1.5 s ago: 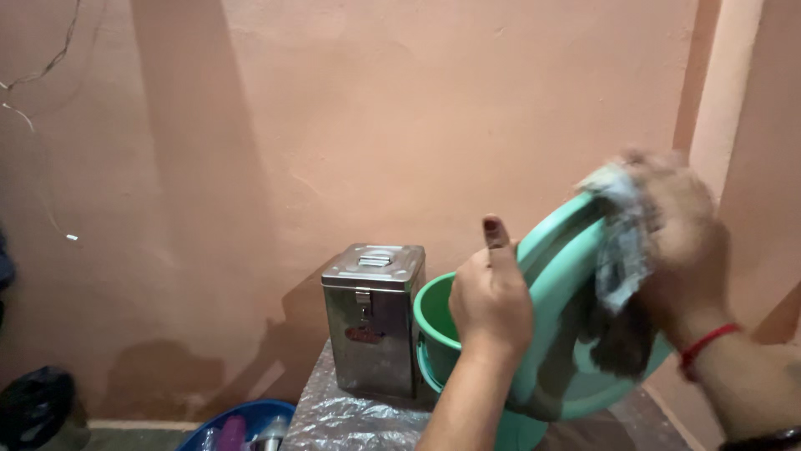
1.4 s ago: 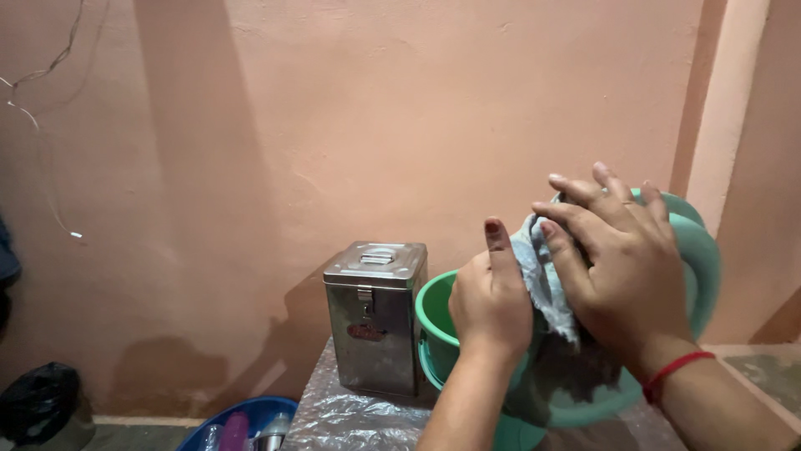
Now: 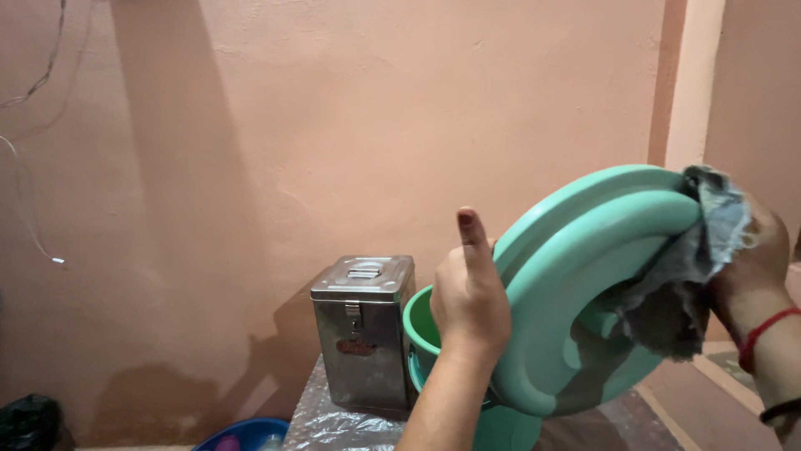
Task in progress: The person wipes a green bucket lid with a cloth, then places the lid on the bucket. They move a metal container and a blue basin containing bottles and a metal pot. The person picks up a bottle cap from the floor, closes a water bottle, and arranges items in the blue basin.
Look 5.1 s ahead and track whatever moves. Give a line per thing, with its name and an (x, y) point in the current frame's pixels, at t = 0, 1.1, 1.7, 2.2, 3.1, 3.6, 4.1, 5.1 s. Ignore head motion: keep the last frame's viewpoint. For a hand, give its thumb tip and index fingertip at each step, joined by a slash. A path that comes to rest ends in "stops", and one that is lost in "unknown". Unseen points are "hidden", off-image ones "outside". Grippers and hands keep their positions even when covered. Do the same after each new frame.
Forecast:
green bucket lid: (595, 294) (586, 301) (595, 301) (578, 329) (592, 325) (544, 274) (527, 300) (517, 273)
grey cloth: (686, 263) (642, 258) (715, 298) (630, 303) (652, 279) (510, 335) (544, 268) (520, 336)
left hand: (464, 216)/(495, 288) (543, 196)/(523, 236) (457, 214)/(471, 284) (533, 201)/(526, 284) (506, 234)/(513, 273) (430, 248)/(459, 272) (441, 253)/(463, 283) (449, 246)/(463, 284)
right hand: (724, 186)/(700, 176) (624, 191)/(622, 183) (728, 203)/(702, 202) (645, 215)/(623, 213) (672, 189)/(661, 186) (509, 321)/(558, 272) (543, 194)/(581, 162) (535, 287)/(540, 278)

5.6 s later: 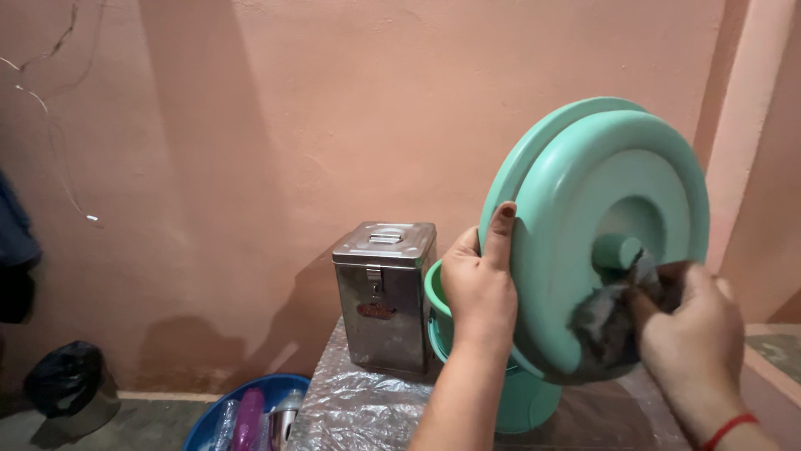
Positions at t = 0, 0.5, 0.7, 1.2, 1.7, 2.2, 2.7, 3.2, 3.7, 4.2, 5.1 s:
green bucket lid: (598, 241) (615, 209) (628, 210) (578, 254) (583, 262) (570, 289) (605, 316) (547, 269) (550, 250) (577, 286) (502, 242)
grey cloth: (613, 319) (697, 284) (715, 323) (679, 363) (588, 281) (570, 334) (516, 325) (596, 331) (498, 313) (580, 198) (526, 342)
left hand: (504, 206)/(516, 246) (646, 269)/(583, 274) (648, 308)/(611, 278) (464, 251)/(478, 244) (474, 244)/(491, 232) (473, 261)/(487, 250) (489, 263)/(509, 256) (431, 246)/(453, 234) (431, 242)/(452, 232) (458, 243)/(481, 245) (395, 245)/(415, 235)
right hand: (632, 289)/(656, 273) (726, 232)/(705, 226) (762, 222)/(743, 217) (726, 238)/(721, 224) (614, 276)/(619, 242) (597, 272)/(592, 278) (527, 287)/(518, 261) (595, 306)/(623, 326) (514, 337)/(520, 315) (611, 218)/(599, 202) (555, 391)/(540, 355)

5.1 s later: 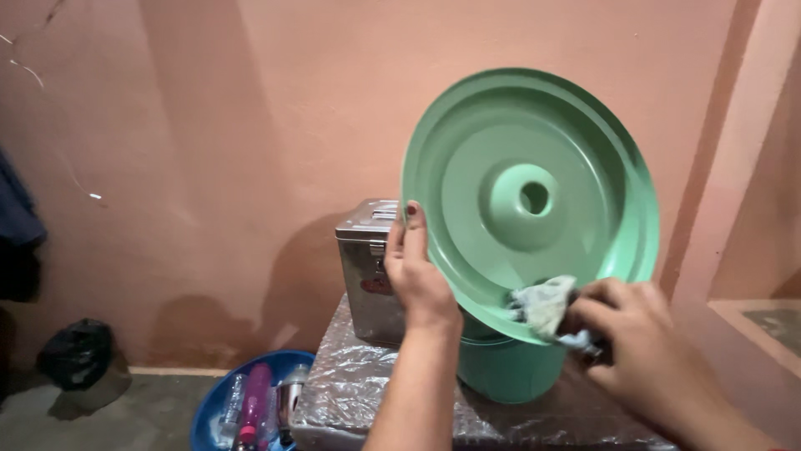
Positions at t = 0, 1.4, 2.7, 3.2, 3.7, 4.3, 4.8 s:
green bucket lid: (529, 204) (546, 229) (528, 150) (503, 161) (522, 163) (509, 173) (542, 196)
grey cloth: (548, 308) (559, 317) (531, 247) (543, 240) (523, 243) (531, 253) (514, 270)
left hand: (415, 209)/(435, 198) (445, 227)/(466, 216) (448, 165)/(468, 151) (444, 172)/(469, 160) (451, 174)/(479, 156) (431, 195)/(462, 176) (475, 221)/(493, 199)
right hand: (578, 357)/(563, 322) (582, 350)/(575, 328) (555, 290)/(550, 263) (584, 275)/(546, 243) (555, 293)/(527, 250) (552, 307)/(530, 272) (541, 335)/(511, 290)

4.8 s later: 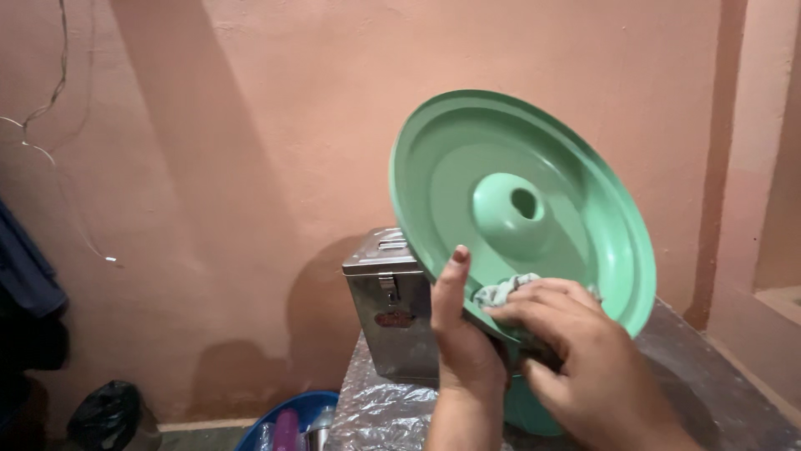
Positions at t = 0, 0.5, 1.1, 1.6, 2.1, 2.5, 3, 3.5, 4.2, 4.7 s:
green bucket lid: (521, 219) (515, 225) (502, 242) (491, 253) (489, 253) (516, 225) (508, 223) (477, 171) (500, 247) (495, 288)
grey cloth: (507, 294) (507, 288) (539, 311) (558, 303) (564, 295) (513, 271) (556, 308) (671, 290) (623, 390) (623, 390)
left hand: (453, 251)/(475, 225) (455, 254)/(487, 233) (425, 253)/(455, 223) (388, 262)/(427, 228) (400, 273)/(440, 240) (463, 246)/(499, 240) (500, 236)/(496, 221) (509, 205)/(484, 181) (486, 348)/(501, 234) (469, 375)/(499, 286)
right hand: (541, 361)/(505, 315) (547, 360)/(504, 309) (562, 363)/(515, 323) (583, 356)/(540, 334) (581, 367)/(540, 333) (529, 345)/(497, 307) (548, 329)/(520, 296) (707, 276)/(707, 264) (651, 245)/(632, 262) (577, 277)/(584, 277)

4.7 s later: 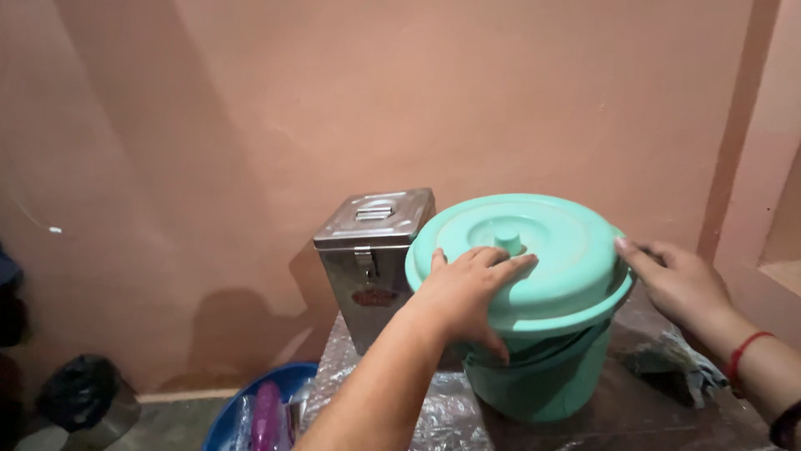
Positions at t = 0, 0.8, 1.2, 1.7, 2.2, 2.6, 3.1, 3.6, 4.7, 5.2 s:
green bucket lid: (519, 259) (525, 260) (520, 255) (526, 260) (531, 265) (530, 267) (543, 257) (557, 268) (548, 262) (550, 262)
green plastic bucket: (536, 357) (536, 357) (536, 357) (536, 357) (534, 366) (523, 363) (525, 356) (541, 379) (505, 369) (505, 369)
left hand: (493, 363)/(531, 258) (502, 352)/(532, 258) (494, 351)/(517, 247) (516, 350)/(524, 261) (526, 278)/(504, 256) (482, 233)/(433, 231) (459, 233)/(432, 240) (451, 285)/(456, 288) (438, 297)/(451, 289) (443, 295)/(453, 287)
right hand: (618, 247)/(618, 246) (596, 247)/(602, 226) (584, 242)/(604, 219) (598, 246)/(593, 231) (521, 250)/(530, 229) (508, 250)/(517, 232) (512, 245)/(527, 234) (542, 253)/(540, 233) (489, 235)/(509, 226) (457, 307)/(461, 252)

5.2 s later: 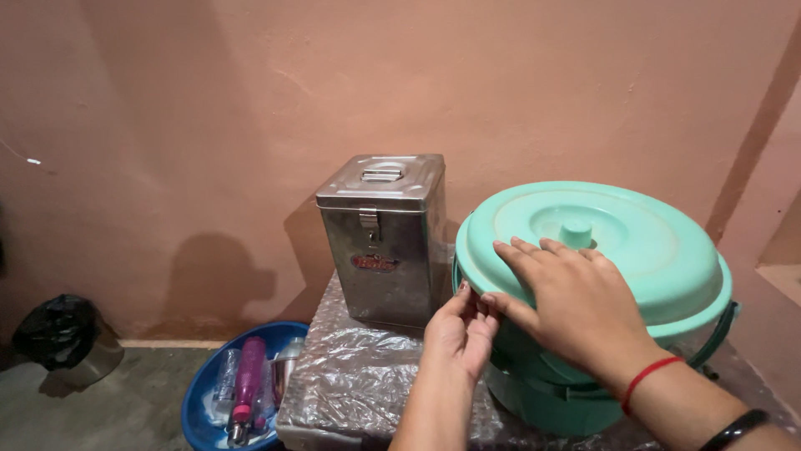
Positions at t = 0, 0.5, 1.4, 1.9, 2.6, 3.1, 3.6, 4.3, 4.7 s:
green bucket lid: (592, 257) (582, 251) (567, 251) (566, 250) (571, 258) (595, 259) (597, 266) (591, 259) (586, 257)
green plastic bucket: (563, 382) (563, 382) (563, 382) (563, 382) (577, 368) (602, 364) (595, 366) (585, 367) (575, 367)
left hand: (462, 283)/(472, 275) (470, 287)/(480, 282) (470, 293)/(480, 288) (470, 295)/(481, 289) (549, 257)/(506, 236) (520, 219)/(475, 222) (480, 228)/(463, 234) (462, 271)/(467, 290) (462, 289)/(452, 293)
right hand: (495, 299)/(502, 238) (493, 274)/(503, 241) (501, 314)/(499, 246) (508, 317)/(503, 246) (562, 233)/(569, 212) (556, 244)/(578, 226) (559, 247)/(585, 240) (566, 236)/(577, 237) (553, 228)/(571, 236)

